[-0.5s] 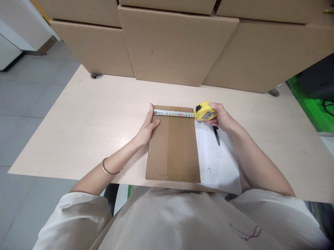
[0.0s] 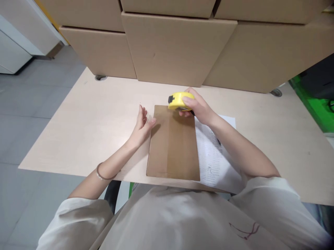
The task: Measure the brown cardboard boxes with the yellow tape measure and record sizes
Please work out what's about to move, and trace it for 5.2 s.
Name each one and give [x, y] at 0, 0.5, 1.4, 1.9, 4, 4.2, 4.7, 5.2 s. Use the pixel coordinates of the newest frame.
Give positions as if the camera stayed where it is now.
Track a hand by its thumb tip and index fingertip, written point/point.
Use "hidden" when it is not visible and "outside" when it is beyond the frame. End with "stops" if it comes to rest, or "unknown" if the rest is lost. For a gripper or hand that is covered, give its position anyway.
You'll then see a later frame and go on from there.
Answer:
small brown cardboard box: [174, 142] [172, 136] [172, 135] [173, 141] [171, 137] stops
yellow tape measure: [181, 101] [182, 87] [217, 129] hidden [221, 124] [221, 125] [216, 124] [164, 128]
left hand: [155, 119]/[140, 100] [149, 161]/[145, 148] [148, 126]/[141, 111] [149, 131]/[147, 115] [148, 130]/[140, 108] [148, 130]/[140, 108] [149, 130]/[135, 107] [148, 130]/[133, 108]
right hand: [178, 92]/[184, 99] [179, 77]/[181, 86] [212, 120]/[213, 129] unknown

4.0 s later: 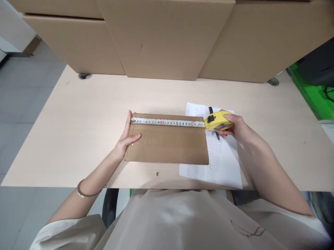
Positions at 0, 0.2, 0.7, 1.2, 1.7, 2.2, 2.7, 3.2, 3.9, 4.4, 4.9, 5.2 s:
yellow tape measure: [219, 122] [218, 122] [214, 123] [158, 132] [176, 137] stops
black pen: [215, 125] [215, 125] [215, 125] [215, 125] [215, 125] [224, 111] [255, 110] stops
left hand: [142, 133]/[132, 108] [142, 133]/[132, 109] [142, 134]/[126, 107] [141, 133]/[124, 109] [141, 131]/[130, 111] stops
right hand: [217, 115]/[217, 121] [217, 115]/[216, 119] [209, 116]/[212, 121] [149, 144]/[155, 124] [189, 135]/[192, 119] [217, 116]/[220, 126] [219, 118]/[229, 118] [217, 117]/[230, 120] stops

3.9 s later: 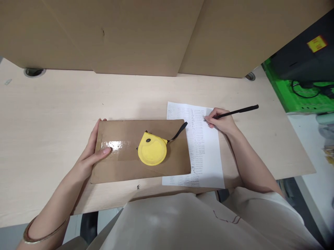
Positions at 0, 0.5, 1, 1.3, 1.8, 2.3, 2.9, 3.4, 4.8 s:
small brown cardboard box: [141, 150] [141, 150] [141, 150] [141, 150] [142, 150] [142, 150] [143, 147] [145, 145] [131, 152]
yellow tape measure: [152, 149] [152, 149] [152, 149] [152, 149] [152, 149] [152, 149] [152, 149] [152, 149] [202, 125]
black pen: [232, 112] [233, 112] [233, 113] [233, 112] [234, 112] [235, 112] [212, 119] [206, 120] hidden
right hand: [200, 118]/[211, 120] [200, 118]/[212, 120] [200, 118]/[212, 120] [201, 118]/[212, 120] [203, 119]/[212, 120] [203, 119]/[213, 120] [204, 125]/[213, 137] [203, 124]/[209, 133] [198, 113]/[187, 117]

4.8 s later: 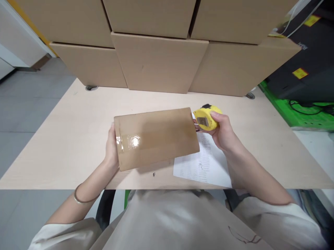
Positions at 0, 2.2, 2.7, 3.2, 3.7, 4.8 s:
small brown cardboard box: [156, 138] [165, 134] [160, 132] [161, 130] [168, 137] [166, 140]
yellow tape measure: [208, 118] [186, 92] [179, 93] [175, 91] [169, 88] [160, 108]
right hand: [205, 109]/[197, 116] [182, 75]/[178, 94] [183, 73]/[173, 90] [177, 72]/[165, 87] [163, 73]/[165, 88] [153, 99]/[161, 107]

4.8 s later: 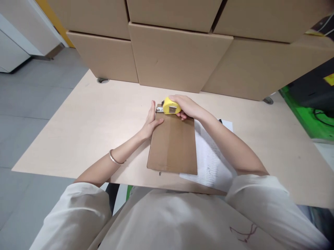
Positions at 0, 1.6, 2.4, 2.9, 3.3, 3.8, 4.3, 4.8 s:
yellow tape measure: [172, 106] [188, 90] [212, 121] [138, 114] [178, 116] [215, 125] [215, 123] [219, 120]
left hand: [163, 120]/[154, 98] [148, 155]/[139, 135] [147, 132]/[139, 112] [149, 132]/[147, 115] [149, 133]/[139, 110] [149, 131]/[136, 111] stops
right hand: [165, 96]/[173, 105] [187, 70]/[185, 88] [213, 105]/[206, 123] [123, 104]/[139, 114] [174, 106]/[179, 116] [215, 114]/[214, 125] [214, 112]/[213, 122] [217, 107]/[214, 119]

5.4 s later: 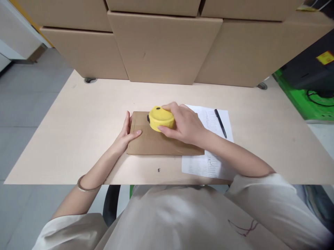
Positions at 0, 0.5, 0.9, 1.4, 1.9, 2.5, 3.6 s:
small brown cardboard box: [166, 135] [163, 134] [161, 134] [159, 137] stops
yellow tape measure: [161, 119] [176, 130] stops
black pen: [221, 124] [219, 111] [225, 118] [248, 112] stops
right hand: [153, 127]/[158, 114] [204, 114]/[209, 117] [218, 121]/[225, 130] [216, 117]/[225, 119] [212, 119]/[224, 122] stops

